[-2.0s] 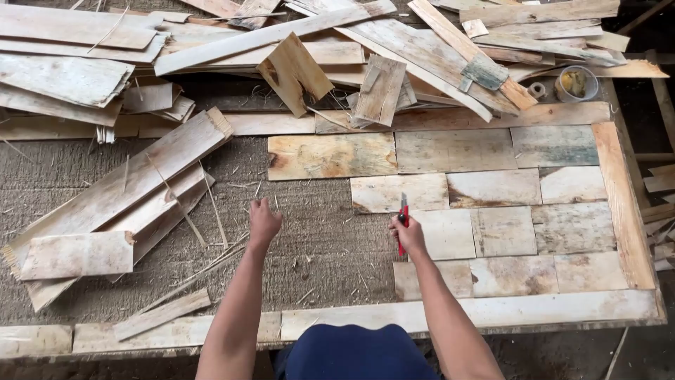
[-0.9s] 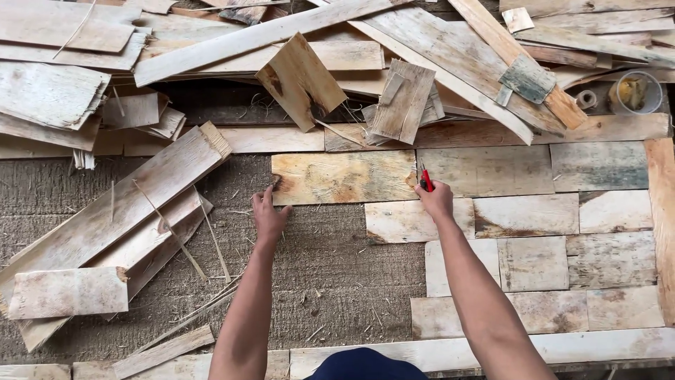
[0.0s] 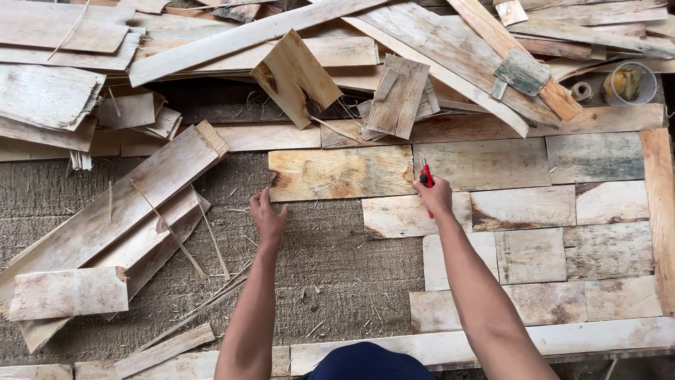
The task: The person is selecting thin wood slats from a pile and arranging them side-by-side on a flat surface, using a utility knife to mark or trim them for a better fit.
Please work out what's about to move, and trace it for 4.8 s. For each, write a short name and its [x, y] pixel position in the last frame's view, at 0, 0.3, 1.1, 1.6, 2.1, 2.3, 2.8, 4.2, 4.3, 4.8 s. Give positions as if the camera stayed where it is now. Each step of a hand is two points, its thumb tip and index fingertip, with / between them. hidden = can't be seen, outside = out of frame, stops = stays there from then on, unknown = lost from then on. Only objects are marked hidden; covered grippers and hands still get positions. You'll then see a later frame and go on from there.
red utility knife: [427, 182] [450, 200] [473, 221] [475, 220] [391, 239] [345, 281] [342, 275] [344, 273] [325, 269] [199, 312]
short wide pale wood slat: [69, 293] [69, 293] [69, 293] [69, 293] [69, 293] [69, 293] [69, 293] [39, 294] [66, 283] [139, 334]
left hand: [289, 209]/[271, 189] [324, 221]/[321, 210] [360, 245]/[357, 224] [361, 246]/[359, 224] [331, 277]/[332, 263] [304, 310]/[306, 291] [300, 323]/[299, 306] [96, 285]/[97, 280] [78, 275]/[80, 272] [74, 291]/[65, 285]
right hand: [415, 184]/[418, 182] [438, 201]/[440, 201] [462, 221]/[466, 219] [462, 221]/[467, 220] [381, 243]/[387, 244] [340, 290]/[347, 269] [336, 297]/[347, 270] [328, 291]/[352, 281] [314, 293]/[338, 277] [165, 330]/[178, 305]

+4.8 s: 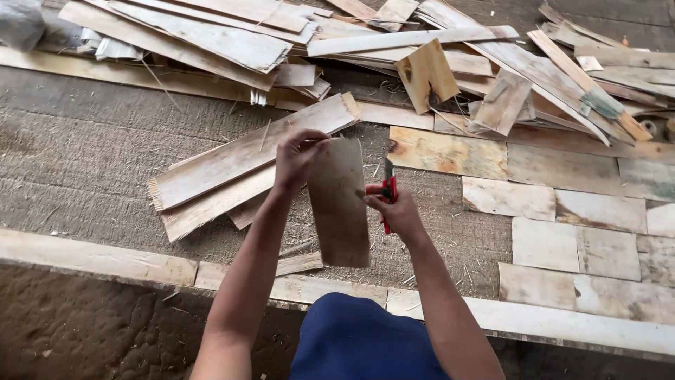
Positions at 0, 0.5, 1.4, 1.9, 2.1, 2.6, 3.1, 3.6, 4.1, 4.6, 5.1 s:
red utility knife: [389, 194] [422, 212] [431, 227] [424, 232] [442, 235] [452, 248] [455, 239] [457, 233] [461, 239] [445, 245] [459, 249]
short wide pale wood slat: [340, 203] [382, 202] [403, 191] [393, 194] [384, 196] [398, 215] [401, 216] [400, 212] [401, 214] [407, 215] [407, 215]
narrow wood strip: [290, 265] [290, 265] [314, 218] [327, 222] [319, 217] [326, 226] [355, 244] [366, 256] [376, 261] [391, 255] [356, 274]
left hand: [330, 144]/[328, 136] [315, 228]/[313, 219] [316, 230]/[315, 212] [338, 195]/[336, 192] [329, 190]/[328, 190] [325, 201]/[329, 192] [352, 214]/[348, 214] [356, 224]/[357, 225] [358, 219]/[370, 221] [377, 223]/[373, 223] [364, 239]/[349, 241]
right hand: [362, 202]/[366, 191] [402, 208]/[408, 203] [416, 217]/[424, 218] [404, 221]/[412, 222] [435, 221]/[434, 226] [442, 237]/[447, 240] [444, 231]/[449, 232] [447, 227]/[448, 225] [450, 233]/[449, 231] [433, 248]/[430, 244] [448, 245]/[446, 242]

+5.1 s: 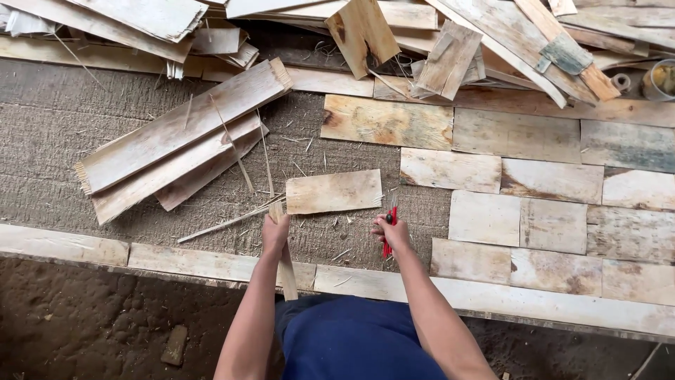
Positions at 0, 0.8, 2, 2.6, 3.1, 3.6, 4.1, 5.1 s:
red utility knife: [390, 224] [388, 214] [395, 199] [382, 214] [359, 244] [376, 229] stops
short wide pale wood slat: [333, 192] [333, 193] [337, 179] [322, 202] stops
narrow wood strip: [284, 251] [283, 243] [286, 223] [274, 255] [318, 224] [344, 201] stops
left hand: [293, 216]/[282, 217] [300, 217]/[287, 216] [302, 202]/[286, 193] [287, 228]/[270, 222] [317, 191]/[307, 192] [343, 193]/[337, 180] [343, 200]/[326, 180] [342, 202]/[335, 197]
right hand: [378, 220]/[378, 217] [378, 214]/[380, 207] [383, 197]/[386, 193] [371, 213]/[373, 207] [338, 247]/[345, 242] [356, 231]/[365, 225] stops

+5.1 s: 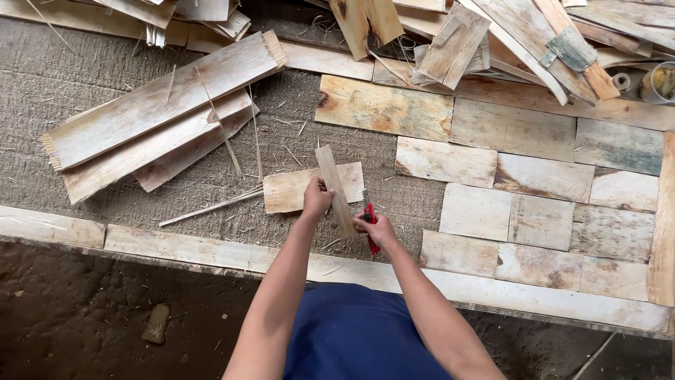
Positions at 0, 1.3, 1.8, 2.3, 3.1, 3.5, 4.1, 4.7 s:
red utility knife: [370, 222] [367, 212] [369, 211] [369, 210] [369, 211] [369, 210] [358, 174] [350, 175]
left hand: [336, 190]/[328, 185] [348, 208]/[347, 177] stops
right hand: [352, 222]/[356, 218] [354, 219]/[356, 216] [358, 221]/[361, 217] [356, 222]/[361, 220] [357, 221]/[362, 219] [356, 216]/[361, 215] [347, 185]/[356, 188] [342, 187]/[349, 193]

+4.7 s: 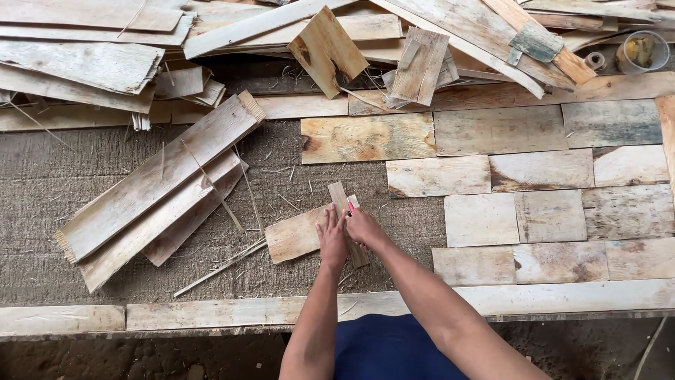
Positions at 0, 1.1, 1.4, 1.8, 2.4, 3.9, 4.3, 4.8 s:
red utility knife: [350, 209] [362, 219] [354, 209] [352, 208] [364, 246] [351, 210] [362, 240] [363, 229]
right hand: [344, 222]/[353, 226] [357, 232]/[363, 233] [345, 222]/[357, 224] [345, 222]/[355, 227] [358, 260]/[369, 264] [343, 223]/[355, 225] [358, 251]/[368, 253] [360, 237]/[368, 240]

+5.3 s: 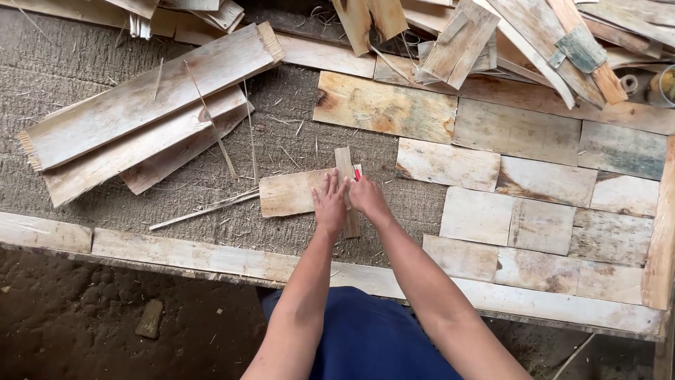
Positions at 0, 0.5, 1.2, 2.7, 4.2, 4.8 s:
red utility knife: [356, 175] [356, 182] [363, 223] [361, 207] [355, 177] [360, 206]
right hand: [347, 188]/[358, 193] [345, 193]/[355, 200] [357, 228]/[365, 234] [350, 218]/[360, 224] [344, 189]/[354, 194] [350, 215]/[359, 221]

